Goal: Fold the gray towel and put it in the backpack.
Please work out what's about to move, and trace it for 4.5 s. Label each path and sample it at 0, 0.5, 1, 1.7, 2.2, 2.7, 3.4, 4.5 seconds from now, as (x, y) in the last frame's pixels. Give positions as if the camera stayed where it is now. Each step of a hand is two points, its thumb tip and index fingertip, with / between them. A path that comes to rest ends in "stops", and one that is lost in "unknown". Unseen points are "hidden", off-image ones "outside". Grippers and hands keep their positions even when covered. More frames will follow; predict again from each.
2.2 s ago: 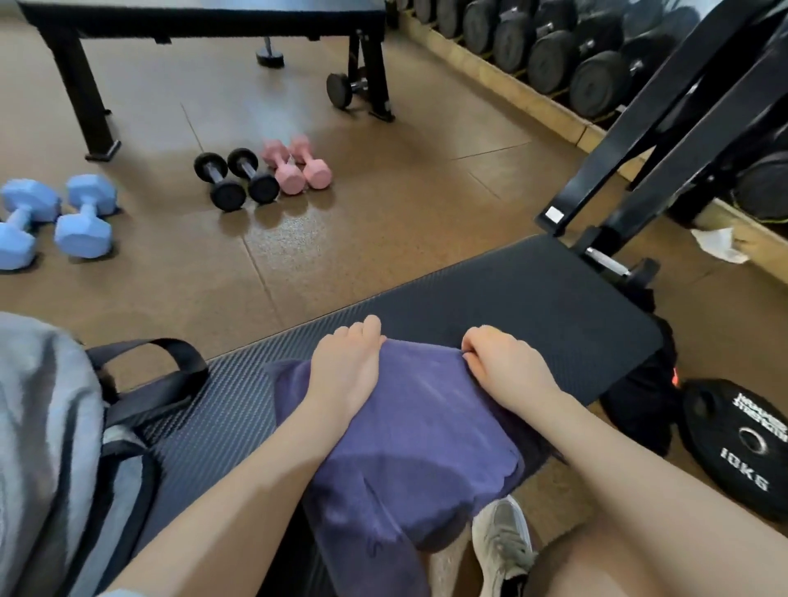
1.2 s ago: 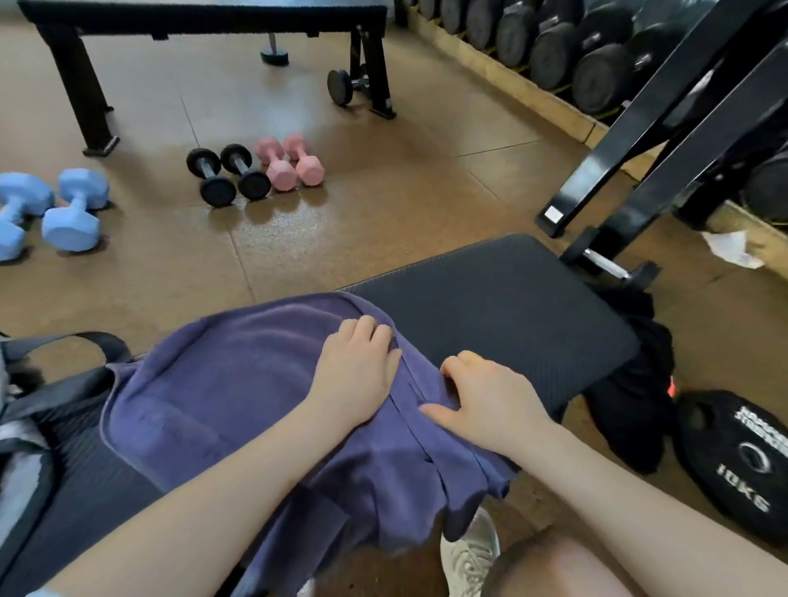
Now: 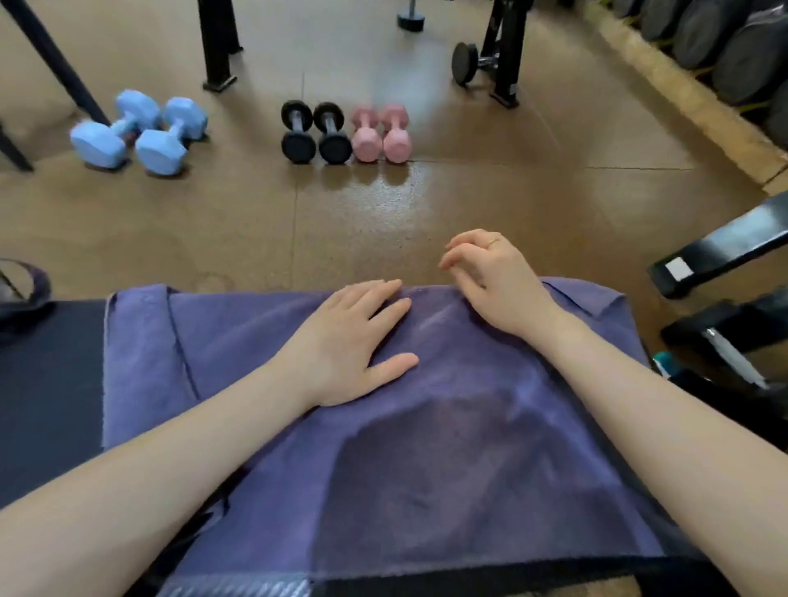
purple-gray towel: (382, 425) (405, 421) (349, 424) (198, 502) (165, 500) (110, 587) (385, 483) (406, 462)
left hand: (414, 351)/(400, 307) (186, 475)/(159, 454) (52, 468)/(35, 484) outside outside outside (473, 412)/(455, 435) (486, 319)/(471, 318)
right hand: (455, 268)/(443, 269) (203, 370)/(190, 352) (108, 413)/(112, 408) outside outside outside (485, 352)/(470, 349) (485, 308)/(479, 308)

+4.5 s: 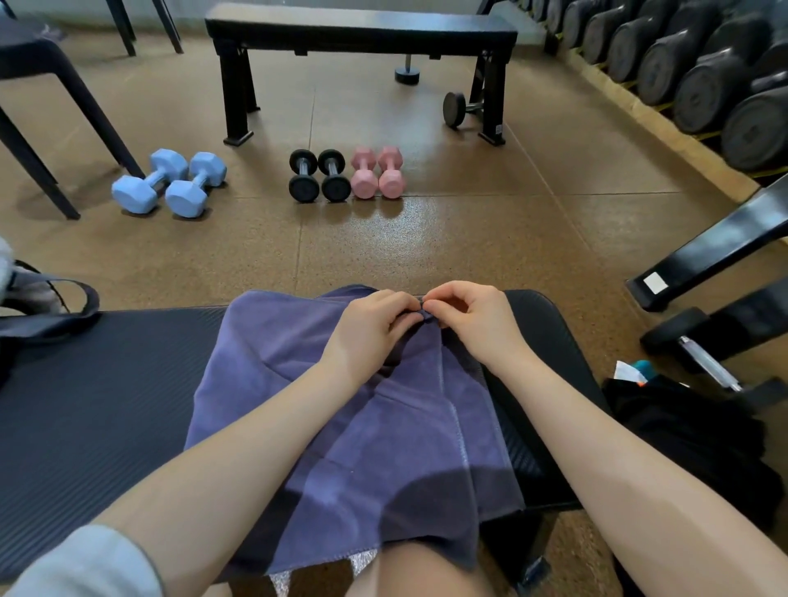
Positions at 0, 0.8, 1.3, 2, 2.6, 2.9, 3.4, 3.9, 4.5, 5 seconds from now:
purple-gray towel: (363, 425) (360, 429) (359, 430) (338, 428) (301, 460) outside (344, 445) (365, 414) (342, 418) (327, 421)
left hand: (422, 311)/(416, 312) (421, 302)/(416, 304) (414, 305)/(411, 298) (298, 313)/(260, 309) (134, 279)/(152, 285) unknown
right hand: (426, 303)/(420, 304) (426, 316)/(427, 297) (420, 312)/(421, 301) (473, 243)/(468, 241) (565, 309)/(565, 310) (602, 347)/(574, 323) (473, 313)/(473, 314) (457, 283)/(478, 247) (489, 446)/(499, 450) (408, 536)/(418, 479)

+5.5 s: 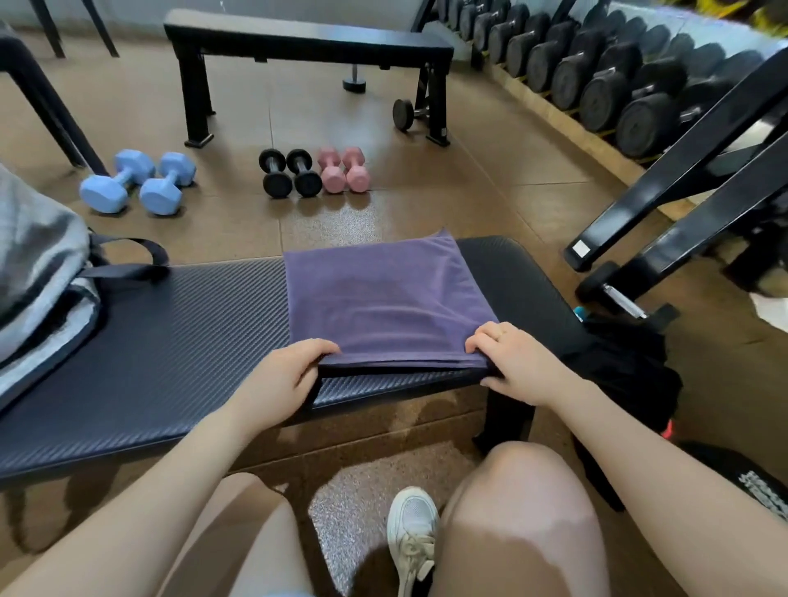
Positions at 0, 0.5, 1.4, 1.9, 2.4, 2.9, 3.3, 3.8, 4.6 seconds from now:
purple-gray towel: (387, 308) (396, 312) (397, 295) (396, 294) (392, 292) (394, 289) (388, 284) (378, 292) (355, 296)
left hand: (313, 362)/(342, 355) (319, 355)/(325, 343) (303, 245)/(309, 247) (388, 294)/(374, 263) (405, 310)/(382, 262) (412, 308)/(384, 261) (407, 243)/(420, 248) (390, 282)/(386, 269) (313, 286)/(271, 296)
right hand: (482, 382)/(470, 353) (508, 349)/(497, 352) (468, 248)/(467, 248) (390, 290)/(387, 259) (470, 282)/(494, 283) (475, 278)/(478, 276) (412, 276)/(409, 250) (409, 286)/(398, 243) (372, 287)/(377, 251)

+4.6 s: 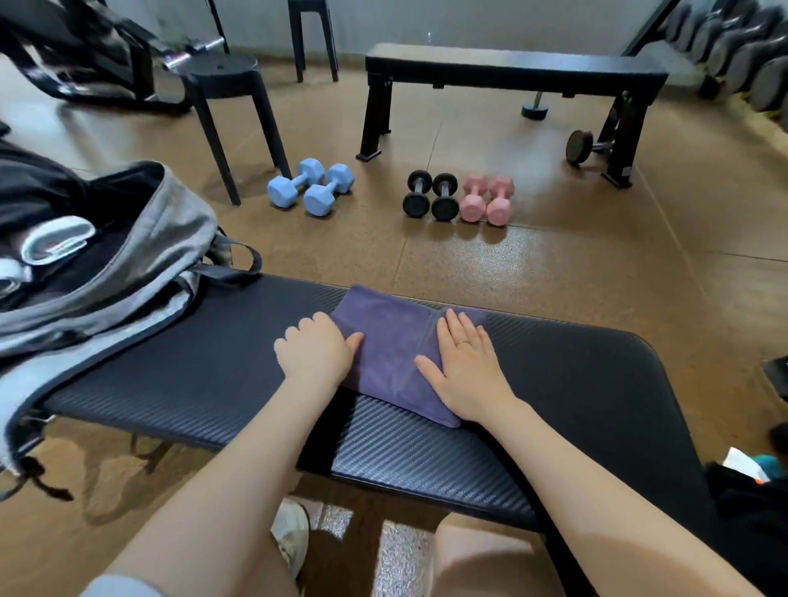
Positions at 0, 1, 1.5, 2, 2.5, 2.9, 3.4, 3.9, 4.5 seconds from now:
purple-gray towel: (400, 354) (408, 358) (412, 355) (361, 359) (50, 304) outside (23, 208) outside outside
gray backpack with black lining: (92, 271) (92, 271) (92, 271) (92, 271) (92, 271) (92, 271) (3, 269) outside outside
left hand: (359, 331)/(319, 328) (423, 424)/(429, 376) (383, 370)/(395, 347) (374, 396)/(365, 327) (101, 280)/(98, 242) outside outside outside outside
right hand: (418, 353)/(443, 311) (446, 360)/(435, 310) (445, 410)/(413, 374) (374, 357)/(375, 335) (107, 292)/(83, 246) outside/(3, 171) (56, 186)/(72, 204) outside/(15, 208) (1, 290)/(20, 250)

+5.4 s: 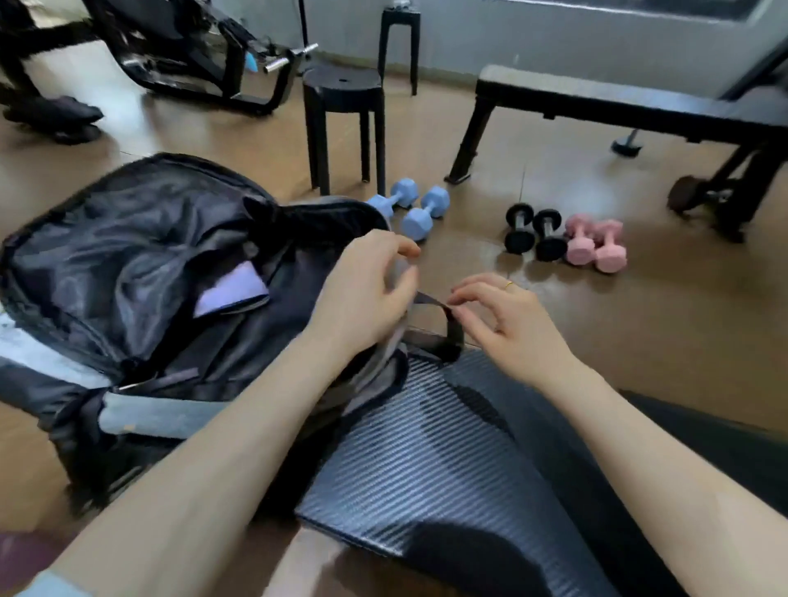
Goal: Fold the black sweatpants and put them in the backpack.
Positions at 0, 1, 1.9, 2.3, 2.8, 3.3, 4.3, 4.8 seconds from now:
left hand: (408, 268)/(413, 254) outside outside outside unknown
right hand: (454, 309)/(448, 307) outside outside unknown

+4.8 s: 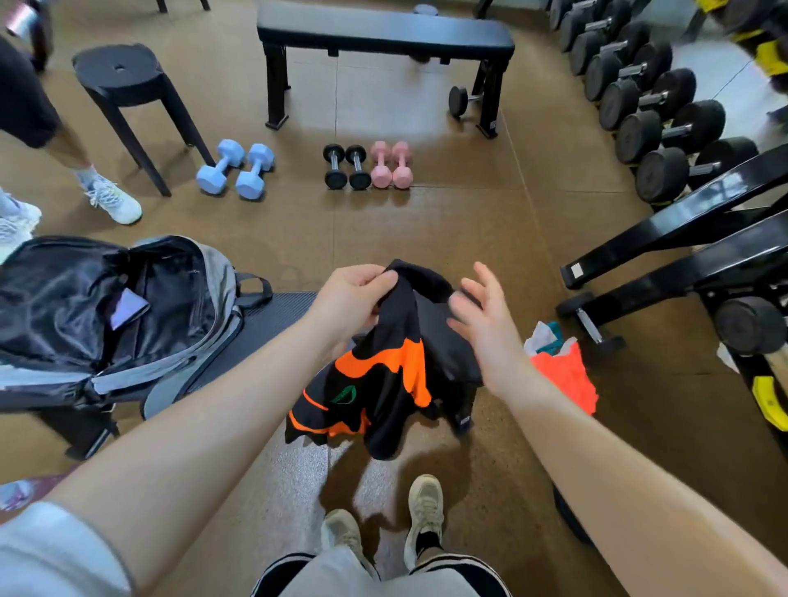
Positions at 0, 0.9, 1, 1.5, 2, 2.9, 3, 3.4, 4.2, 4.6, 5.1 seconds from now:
black sweatpants with orange panels: (382, 363) (482, 365) (506, 365) (597, 362) (603, 355) (543, 369) (542, 373) (526, 386) (518, 380) (542, 377) (605, 343)
left hand: (393, 274)/(406, 288) (457, 336)/(448, 340) (506, 317)/(502, 321) (568, 359)/(570, 342) (581, 338)/(577, 323) (530, 348)/(536, 344) (524, 353)/(531, 348) (501, 386)/(515, 379) (469, 364)/(450, 366) (504, 353)/(489, 356) (563, 320)/(560, 316)
right hand: (449, 295)/(474, 261) (571, 304)/(567, 287) (585, 324)/(581, 295) (598, 323)/(594, 328) (627, 320)/(613, 315) (563, 378)/(546, 372) (558, 391)/(533, 389) (534, 380)/(537, 379) (582, 345)/(567, 341) (618, 315)/(619, 313) (661, 285)/(655, 290)

